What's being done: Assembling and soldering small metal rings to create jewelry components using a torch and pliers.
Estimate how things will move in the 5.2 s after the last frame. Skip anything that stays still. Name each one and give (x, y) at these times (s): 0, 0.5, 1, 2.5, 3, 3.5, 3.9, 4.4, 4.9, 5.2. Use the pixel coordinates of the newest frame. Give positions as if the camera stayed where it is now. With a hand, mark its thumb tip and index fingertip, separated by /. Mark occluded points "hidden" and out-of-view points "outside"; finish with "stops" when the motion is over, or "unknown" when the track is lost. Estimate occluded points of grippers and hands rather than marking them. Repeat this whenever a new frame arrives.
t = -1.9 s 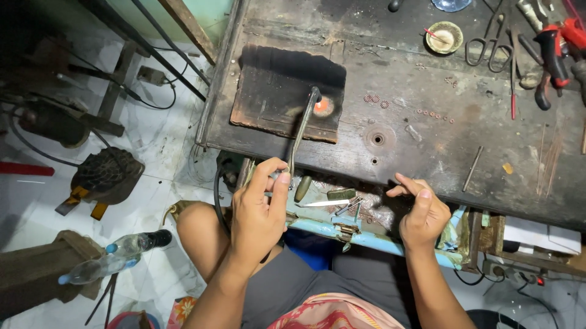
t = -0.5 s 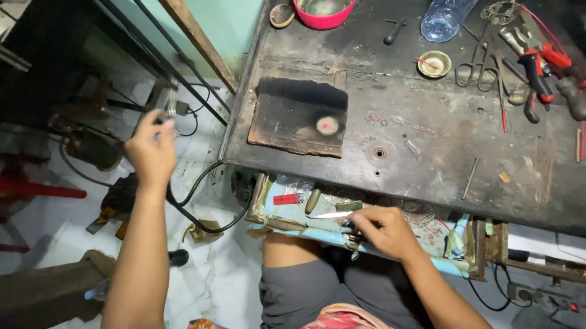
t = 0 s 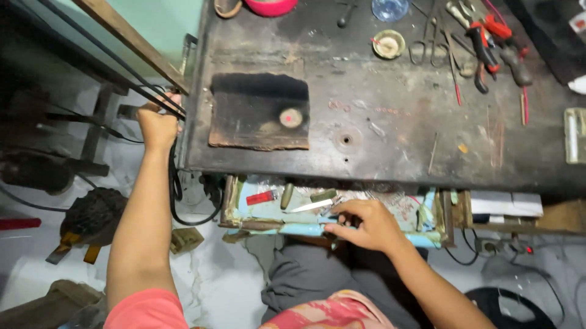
metal soldering torch: (178, 91) (186, 105) hidden hidden hidden hidden hidden hidden hidden hidden
light blue drawer: (334, 210) (338, 212) (340, 231) (336, 239) stops
steel tweezers: (312, 206) (312, 206) (312, 206) (269, 139) (270, 137) (267, 142) (305, 172) (306, 166) (305, 172) (307, 173)
small metal ring: (288, 118) (288, 118) (288, 118) (288, 118) (286, 120) (313, 145) (335, 166) (331, 158) (330, 165) (333, 167)
left hand: (177, 96)/(177, 96) (190, 110)/(187, 106) (185, 169)/(179, 172) (274, 133)/(272, 134) (274, 134)/(275, 135) (276, 139)/(270, 140) (305, 172)/(293, 176) (303, 167)/(288, 176) (303, 171)/(290, 178) (306, 173)/(291, 180)
right hand: (328, 228)/(332, 213) (348, 243)/(348, 230) (349, 284)/(348, 272) (317, 256)/(311, 242) (320, 252)/(314, 238) (322, 253)/(316, 239) (320, 273)/(315, 259) (322, 277)/(315, 266) stops

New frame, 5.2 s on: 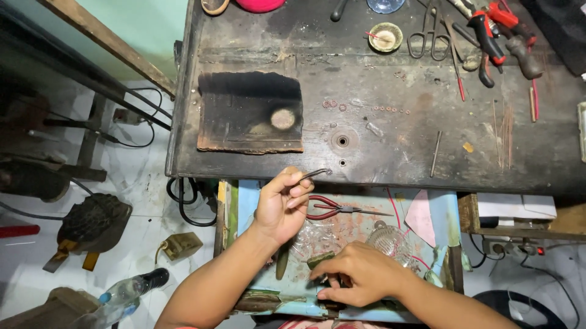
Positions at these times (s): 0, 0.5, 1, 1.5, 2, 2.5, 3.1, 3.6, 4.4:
steel tweezers: (303, 177) (323, 179) (328, 175) (311, 172) (323, 184) (331, 182) stops
small metal ring: (330, 171) (355, 173) stops
thin metal rod: (435, 154) (435, 154) (435, 154) (435, 154) (433, 148) (386, 160) (376, 163) stops
left hand: (301, 178)/(284, 186) (329, 174)/(316, 187) (335, 171)/(323, 185) (317, 169)/(318, 163) (331, 182)/(327, 181) (337, 181)/(333, 181) (336, 180)/(333, 178) (334, 182)/(334, 182) (330, 181)/(332, 179)
right hand: (319, 295)/(311, 281) (321, 301)/(313, 288) (321, 300)/(312, 286) (375, 196)/(376, 193) (437, 157)/(447, 146) (385, 161)/(387, 154) (374, 162)/(375, 160) stops

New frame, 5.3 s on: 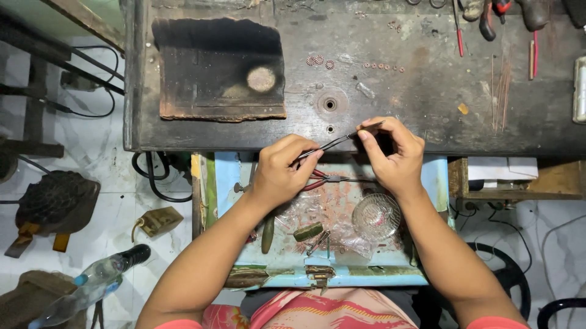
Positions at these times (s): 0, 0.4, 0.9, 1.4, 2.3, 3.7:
small metal ring: (350, 136) (351, 136) (351, 134) (351, 134) (351, 134) (343, 126)
thin metal rod: (364, 130) (369, 130) (392, 124) (400, 117) (392, 119) (395, 125)
left hand: (318, 151)/(320, 147) (318, 149)/(319, 146) (318, 149)/(320, 145) (321, 147)/(324, 143) (319, 145)/(324, 145) (315, 137)/(321, 135)
right hand: (364, 128)/(366, 126) (365, 128)/(367, 126) (389, 122)/(392, 119) (392, 117)/(397, 115) (387, 117)/(393, 115) (390, 123)/(397, 121)

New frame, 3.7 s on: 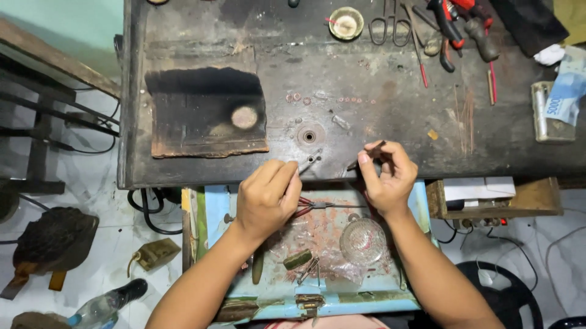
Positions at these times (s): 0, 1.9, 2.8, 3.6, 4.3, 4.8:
steel tweezers: (299, 171) (274, 277) (297, 240) (300, 246) (284, 178) (291, 171)
thin metal rod: (365, 155) (368, 158) (365, 161) (369, 155) (313, 214) (315, 212)
left hand: (293, 169)/(298, 167) outside/(412, 327) (301, 242)/(290, 239) (300, 254)/(292, 244) (282, 184)/(286, 176) (286, 176)/(287, 172)
right hand: (364, 153)/(370, 150) (362, 151)/(369, 151) (361, 157)/(371, 156) (366, 154)/(383, 135) (321, 222)/(308, 195) (321, 226)/(320, 206)

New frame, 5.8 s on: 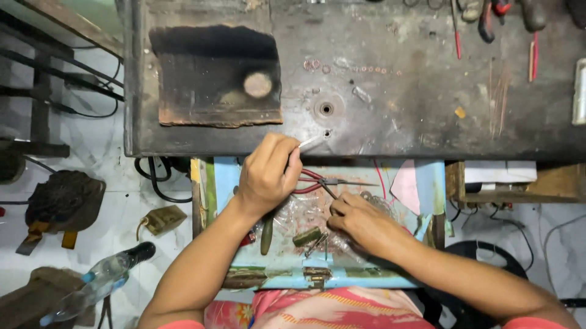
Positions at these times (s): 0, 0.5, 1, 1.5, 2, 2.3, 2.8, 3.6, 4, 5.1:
steel tweezers: (301, 145) (306, 149) (311, 154) (316, 158) (325, 171) hidden hidden (321, 172) (321, 171) (311, 218)
small clear plastic bag: (343, 239) (341, 201) (361, 185) (375, 170) (412, 143) (414, 142) (418, 150) (372, 163) (364, 161) (363, 164)
left hand: (298, 148)/(300, 145) (304, 148)/(306, 145) (307, 160)/(309, 156) (316, 163)/(317, 156) (322, 171)/(319, 167) (333, 191)/(332, 192) (339, 193)/(340, 197) (315, 178)/(319, 172) (321, 177)/(322, 169) (333, 175)/(333, 163)
right hand: (342, 229)/(335, 228) (352, 195)/(363, 197) (351, 175)/(365, 169) (363, 162)/(389, 151) (434, 132)/(466, 136) (434, 134)/(466, 137) (411, 147)/(451, 146) (358, 170)/(386, 139) (350, 175)/(374, 143) (387, 149)/(397, 130)

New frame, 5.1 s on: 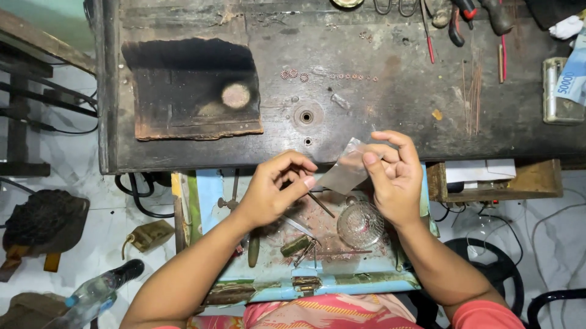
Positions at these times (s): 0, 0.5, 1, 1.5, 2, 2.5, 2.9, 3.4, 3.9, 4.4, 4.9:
small clear plastic bag: (343, 169) (331, 173) (328, 177) (329, 189) (328, 183) (324, 181) (326, 177) (329, 176) (342, 161) (334, 158) (328, 163)
left hand: (315, 182)/(314, 169) (315, 178)/(313, 178) (319, 185)/(317, 173) (327, 188)/(325, 190) (322, 185)/(323, 184) (322, 184)/(322, 186) (327, 182)/(324, 186) (317, 178)/(316, 170) (290, 147)/(297, 155) (307, 165)/(309, 164) (299, 164)/(298, 172)
right hand: (367, 153)/(375, 134) (349, 163)/(363, 135) (342, 175)/(356, 152) (329, 190)/(330, 189) (336, 181)/(335, 185) (328, 181)/(327, 182) (327, 183)/(327, 182) (343, 171)/(341, 173) (368, 152)/(364, 145) (362, 153)/(361, 147) (355, 159)/(354, 158)

